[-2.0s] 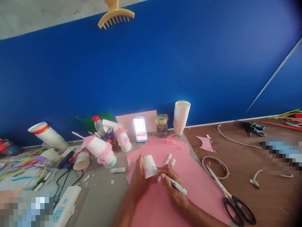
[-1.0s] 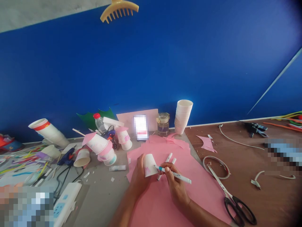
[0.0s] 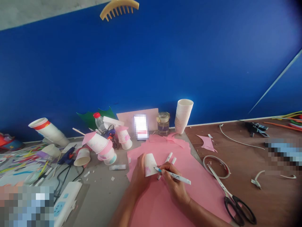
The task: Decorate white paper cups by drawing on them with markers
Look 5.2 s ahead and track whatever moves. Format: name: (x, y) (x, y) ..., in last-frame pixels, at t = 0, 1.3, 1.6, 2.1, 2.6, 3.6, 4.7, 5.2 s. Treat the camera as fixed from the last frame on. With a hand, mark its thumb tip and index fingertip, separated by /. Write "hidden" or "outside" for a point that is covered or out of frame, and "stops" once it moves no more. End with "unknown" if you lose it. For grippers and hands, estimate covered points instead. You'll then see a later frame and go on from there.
right hand: (163, 169)/(161, 173) (163, 167)/(161, 172) (166, 165)/(163, 167) (166, 164)/(162, 167) (164, 167)/(162, 170) (163, 168)/(162, 172) (166, 165)/(164, 168) (166, 165)/(162, 166)

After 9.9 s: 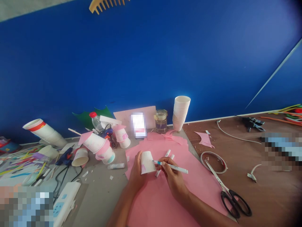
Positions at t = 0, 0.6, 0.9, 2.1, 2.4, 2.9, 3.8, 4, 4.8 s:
white marker with teal band: (170, 166) (175, 163) (169, 171) (166, 172) (166, 171) (167, 170) (167, 182) (165, 182) (163, 180)
left hand: (147, 165)/(141, 152) (144, 165)/(139, 150) (146, 165)/(139, 151) (151, 171)/(142, 152) (153, 171)/(143, 152) (155, 172)/(142, 152) (149, 165)/(139, 151) (147, 165)/(140, 151) (150, 165)/(143, 152)
right hand: (163, 161)/(160, 165) (171, 156)/(164, 153) (161, 165)/(158, 159) (158, 171)/(157, 159) (158, 169)/(157, 159) (161, 167)/(157, 158) (160, 176)/(154, 166) (158, 176)/(155, 169) (157, 175)/(154, 171)

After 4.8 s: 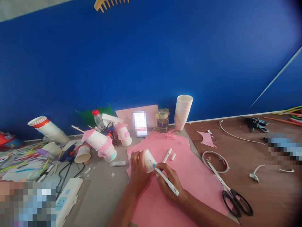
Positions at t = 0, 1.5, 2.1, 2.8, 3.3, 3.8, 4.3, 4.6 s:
white marker with teal band: (165, 178) (166, 180) (167, 176) (167, 174) stops
right hand: (159, 173)/(155, 168) (159, 174)/(156, 169) (160, 172)/(157, 169) (160, 169)/(158, 169) (160, 168)/(158, 167) stops

